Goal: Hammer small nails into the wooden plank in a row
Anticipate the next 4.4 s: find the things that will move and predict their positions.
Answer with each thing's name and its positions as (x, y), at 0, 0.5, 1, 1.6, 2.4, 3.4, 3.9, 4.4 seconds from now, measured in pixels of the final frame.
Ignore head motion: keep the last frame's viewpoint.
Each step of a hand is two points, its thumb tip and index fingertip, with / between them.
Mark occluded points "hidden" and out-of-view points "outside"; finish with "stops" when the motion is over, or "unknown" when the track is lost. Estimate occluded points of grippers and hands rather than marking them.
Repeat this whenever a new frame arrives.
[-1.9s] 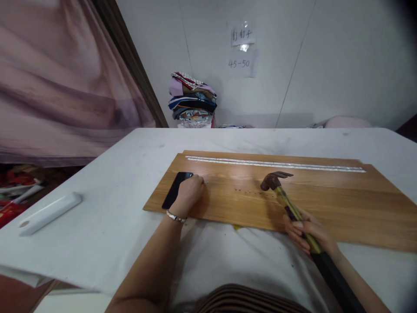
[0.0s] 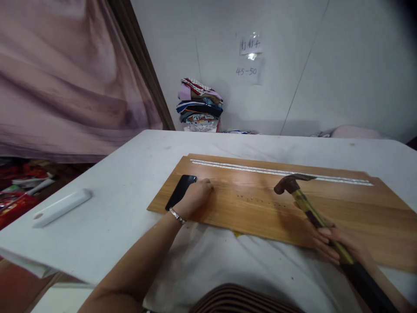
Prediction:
claw hammer with yellow and black handle: (329, 237) (332, 239) (340, 246) (346, 241) (348, 240) (345, 241) (335, 250) (326, 249)
small metal nail: hidden hidden (230, 178) (269, 196) (269, 199) hidden hidden hidden
left hand: (208, 189)/(210, 193) (208, 187)/(210, 190) (225, 182)/(227, 182) (269, 197)/(268, 199) (270, 199)/(268, 204) (269, 173)/(267, 176) (239, 168)/(239, 171) unknown
right hand: (320, 230)/(316, 233) (330, 234)/(307, 222) (330, 237)/(302, 211) (337, 232)/(312, 205) (337, 232)/(314, 208) (334, 234)/(309, 208) (322, 244)/(298, 217) (312, 241)/(293, 218)

